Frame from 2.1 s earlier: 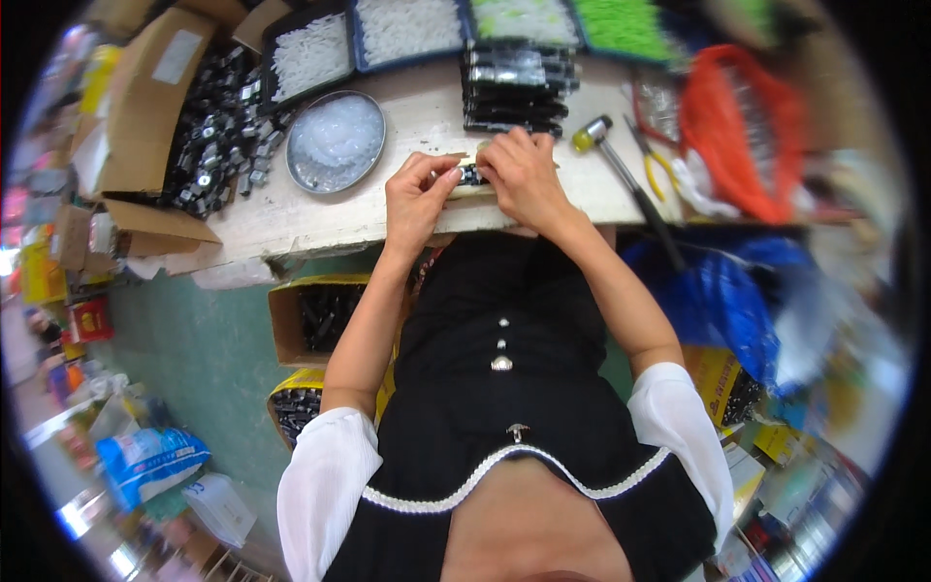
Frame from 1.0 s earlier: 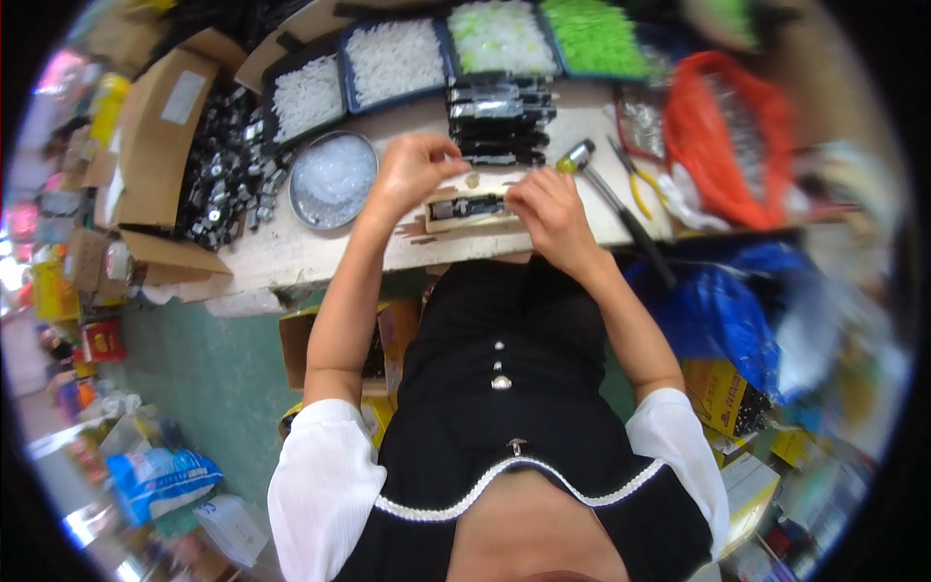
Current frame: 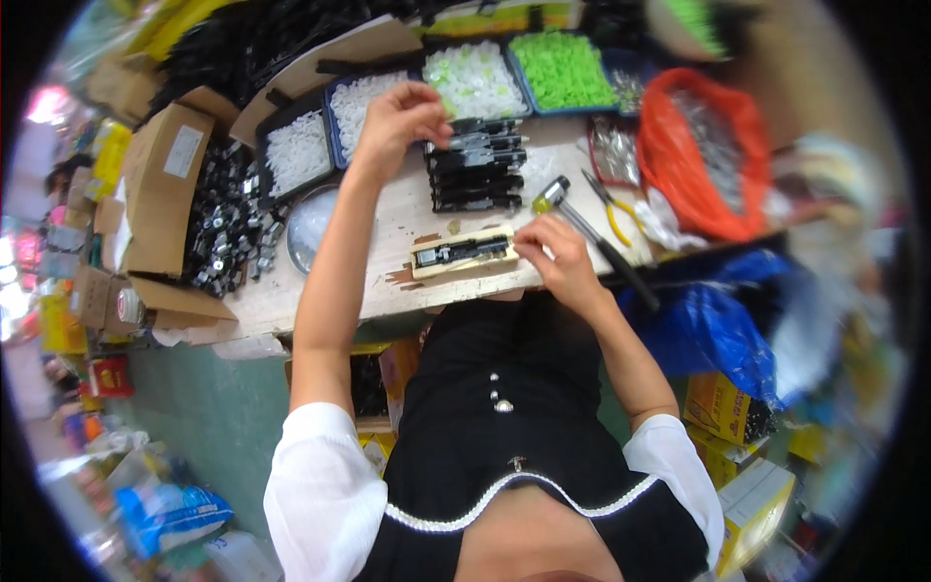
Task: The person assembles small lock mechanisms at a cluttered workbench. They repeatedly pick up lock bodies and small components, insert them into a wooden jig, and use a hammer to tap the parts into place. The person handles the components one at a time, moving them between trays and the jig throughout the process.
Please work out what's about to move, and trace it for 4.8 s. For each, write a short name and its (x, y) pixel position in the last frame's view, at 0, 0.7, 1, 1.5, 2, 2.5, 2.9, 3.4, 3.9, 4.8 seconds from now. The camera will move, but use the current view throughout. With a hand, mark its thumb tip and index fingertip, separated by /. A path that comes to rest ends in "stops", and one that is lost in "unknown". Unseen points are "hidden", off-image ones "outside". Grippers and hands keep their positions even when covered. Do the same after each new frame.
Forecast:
small white and green plastic part: (445, 111) (477, 259) (474, 261) (462, 254) (454, 246) (455, 253) (455, 251) hidden hidden hidden
left hand: (441, 107)/(443, 103) (473, 265)/(484, 251) (468, 269)/(478, 252) (452, 257)/(457, 248) (445, 251)/(446, 243) (450, 270)/(439, 244) (457, 267)/(449, 240) (455, 262)/(451, 240) stops
right hand: (520, 249)/(523, 244) (485, 246)/(489, 245) (480, 247)/(482, 246) (465, 252)/(466, 243) (467, 253)/(470, 249) (467, 257)/(466, 251) (466, 255)/(464, 249) (470, 254)/(461, 249) (481, 250)/(473, 242) (475, 258)/(469, 246)

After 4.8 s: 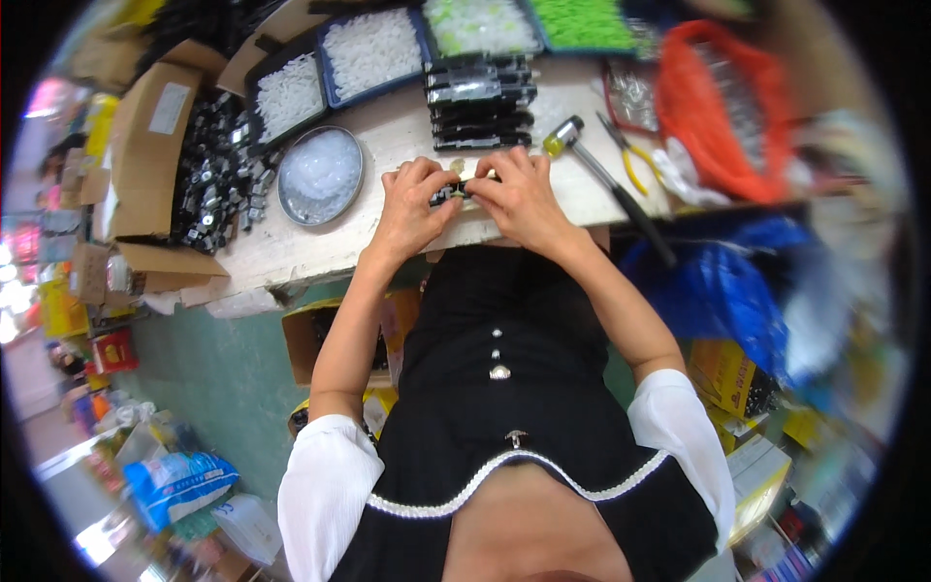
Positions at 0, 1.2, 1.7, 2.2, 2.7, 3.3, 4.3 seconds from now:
small green plastic part: hidden hidden hidden (564, 40) (499, 174) (489, 191) (468, 187)
small metal spring: hidden hidden hidden hidden (521, 158) (493, 182) (478, 188)
left hand: (454, 203)/(455, 183) (563, 62)/(557, 57) (548, 30)/(554, 23) (566, 24)/(568, 18) (485, 175)/(492, 158) (470, 192)/(478, 178) (445, 198)/(441, 188)
right hand: (481, 199)/(473, 187) (580, 164)/(579, 155) (630, 118)/(627, 116) (640, 110)/(632, 107) (537, 164)/(536, 158) (499, 186)/(494, 185) (488, 190)/(490, 186)

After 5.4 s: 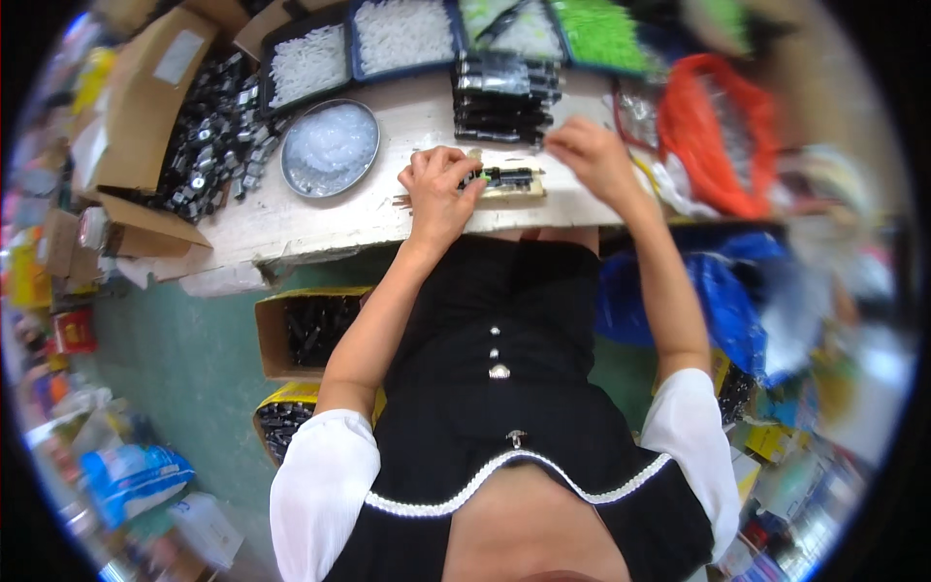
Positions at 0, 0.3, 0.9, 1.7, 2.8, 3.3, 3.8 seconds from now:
small white plastic pin: hidden hidden hidden (282, 40) (323, 161) (321, 169) (445, 170)
flat grey metal strip: hidden hidden hidden hidden hidden (666, 127) (496, 170)
left hand: (478, 183)/(476, 173) (488, 187)/(490, 178) (334, 71)/(328, 64) (285, 44)/(286, 41) (323, 174)/(332, 166) (320, 178)/(322, 170) (440, 179)/(438, 169)
right hand: (552, 150)/(551, 145) (749, 138)/(753, 125) (725, 153)/(725, 147) (739, 159)/(742, 154) (748, 165)/(748, 161) (673, 132)/(667, 121) (501, 179)/(504, 161)

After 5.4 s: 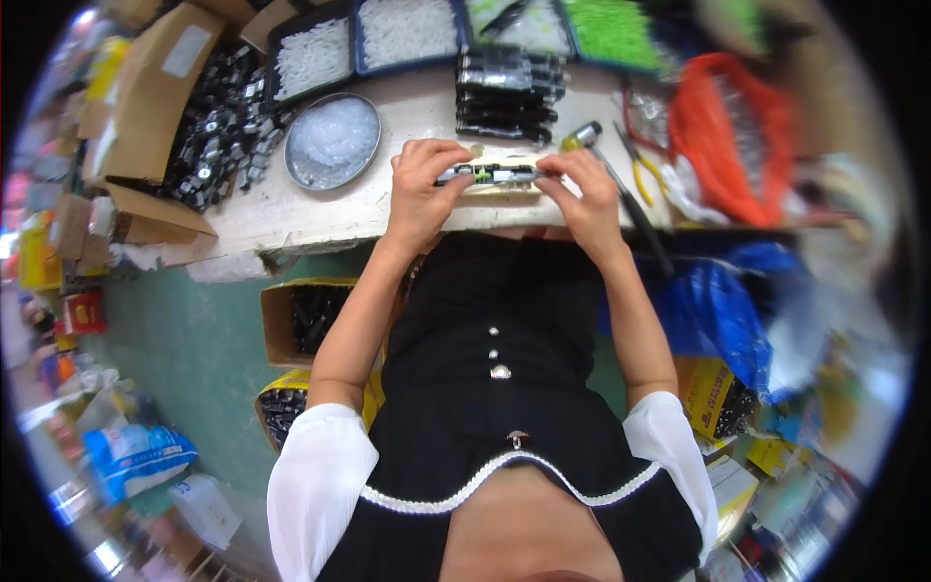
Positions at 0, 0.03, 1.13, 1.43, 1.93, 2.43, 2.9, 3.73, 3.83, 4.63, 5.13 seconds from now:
long black lock cover: (505, 17) (505, 17) (505, 17) (505, 17) (505, 17) (505, 17) (505, 17) (505, 17) (505, 17) (511, 9) (561, 51)
flat grey metal strip: (529, 173) (530, 174) (500, 170) (500, 170) (500, 172) (499, 171) (498, 173) (501, 175) stops
left hand: (469, 179)/(470, 157) (470, 179)/(471, 158) (479, 182)/(478, 160) (477, 181)/(476, 161) (478, 182)/(475, 159) (478, 182)/(475, 158) (477, 182)/(477, 171) (479, 180)/(480, 177) (478, 181)/(479, 178) stops
right hand: (541, 182)/(543, 166) (542, 182)/(544, 166) (522, 174)/(521, 161) (521, 171)/(522, 159) (520, 169)/(521, 156) (517, 169)/(518, 156) (519, 174)/(517, 163) (544, 184)/(527, 181) (541, 184)/(526, 182) (508, 18)/(500, 13) (551, 51)/(548, 39)

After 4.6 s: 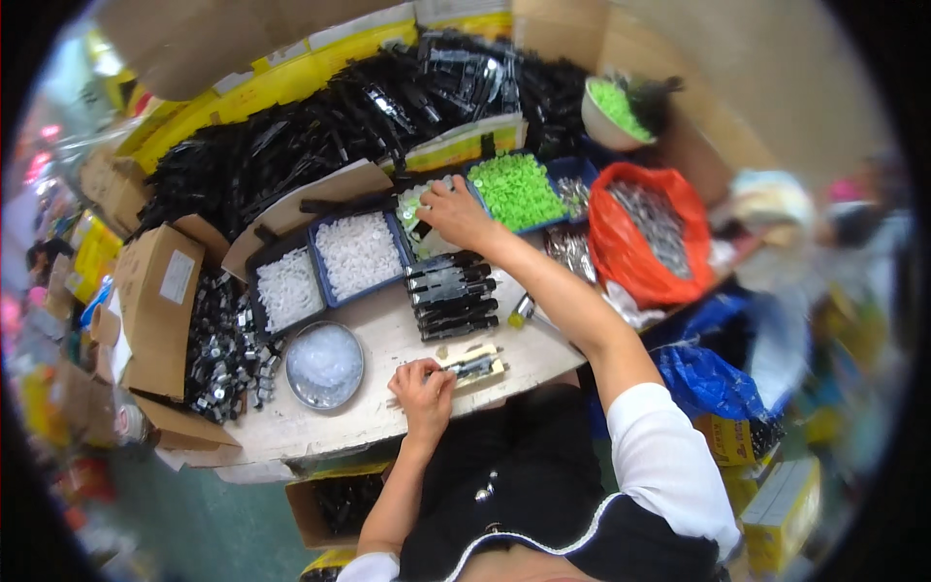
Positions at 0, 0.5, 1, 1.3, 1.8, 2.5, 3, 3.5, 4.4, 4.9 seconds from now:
yellow-faced hammer with black handle: (556, 332) (556, 332) (556, 332) (556, 332) (556, 332) (563, 337) (525, 371) (532, 379) (472, 372) (495, 402)
long black lock cover: (433, 212) (479, 256) (471, 363) (440, 375) (438, 376) (454, 370) stops
left hand: (452, 379)/(450, 379) (450, 375)/(447, 376) (441, 386)/(422, 362) (429, 389)/(409, 363) (427, 387)/(415, 358) (425, 383)/(453, 367) (422, 380)/(452, 366) (429, 378)/(454, 365) (418, 393)/(388, 367) (419, 391)/(406, 360)
right hand: (434, 219)/(426, 216) (472, 254)/(468, 239) (474, 368)/(470, 346) (446, 380)/(438, 360) (445, 380)/(435, 362) (551, 326)/(551, 315) (505, 359)/(510, 349) (501, 370)/(512, 363) (438, 356)/(439, 351) (470, 381)/(466, 371)

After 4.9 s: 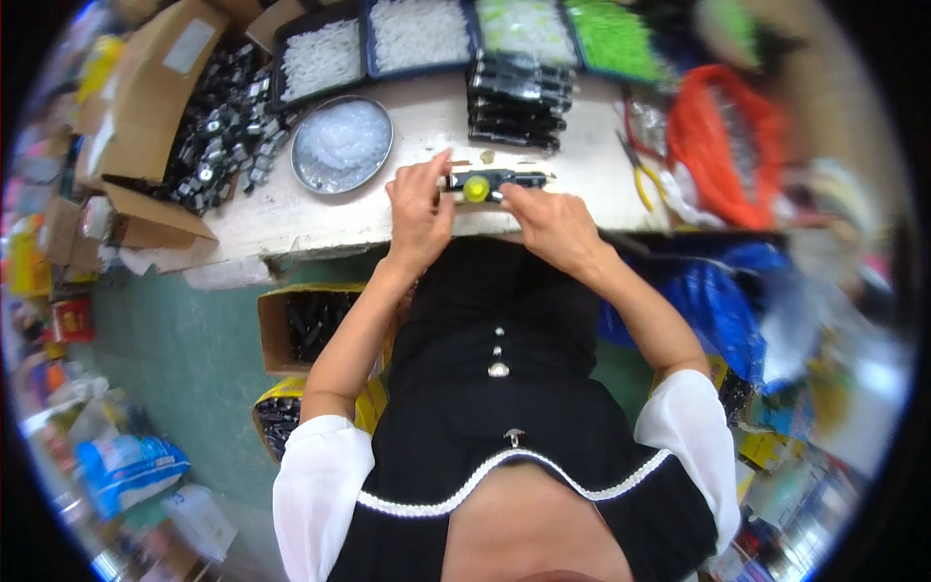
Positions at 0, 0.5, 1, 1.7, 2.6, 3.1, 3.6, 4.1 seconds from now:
yellow-faced hammer with black handle: (553, 223) (630, 195) (623, 186) stops
long black lock body: (493, 182) (524, 78) (531, 65) (526, 70) stops
long black lock cover: (493, 178) (522, 79) (531, 64) stops
small square metal component: hidden hidden hidden hidden (255, 203) (394, 166) (454, 176) (459, 183)
left hand: (448, 196)/(448, 152) (500, 105)/(516, 79) (518, 75)/(525, 59) (272, 182)/(260, 175) (263, 203)/(257, 192) (397, 168)/(396, 149) (455, 172)/(452, 165) (460, 178)/(456, 171)
right hand: (515, 198)/(513, 186) (614, 182)/(616, 167) (576, 70)/(575, 55) outside (502, 201)/(478, 178) (489, 193)/(476, 170) (494, 199)/(482, 178) (499, 197)/(484, 177)

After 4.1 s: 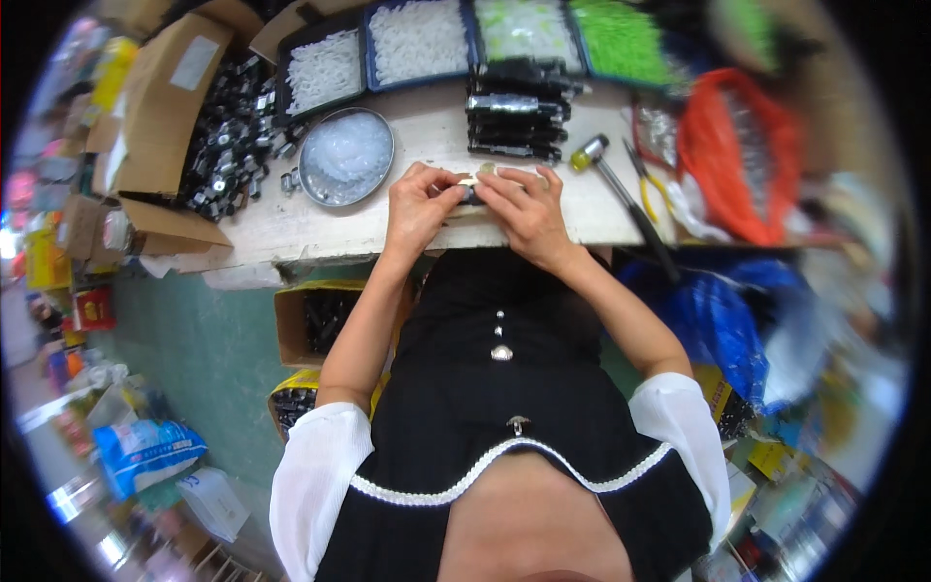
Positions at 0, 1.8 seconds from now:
left hand: (461, 189)/(457, 183) (415, 42)/(416, 39)
right hand: (499, 209)/(483, 189) (658, 139)/(651, 130)

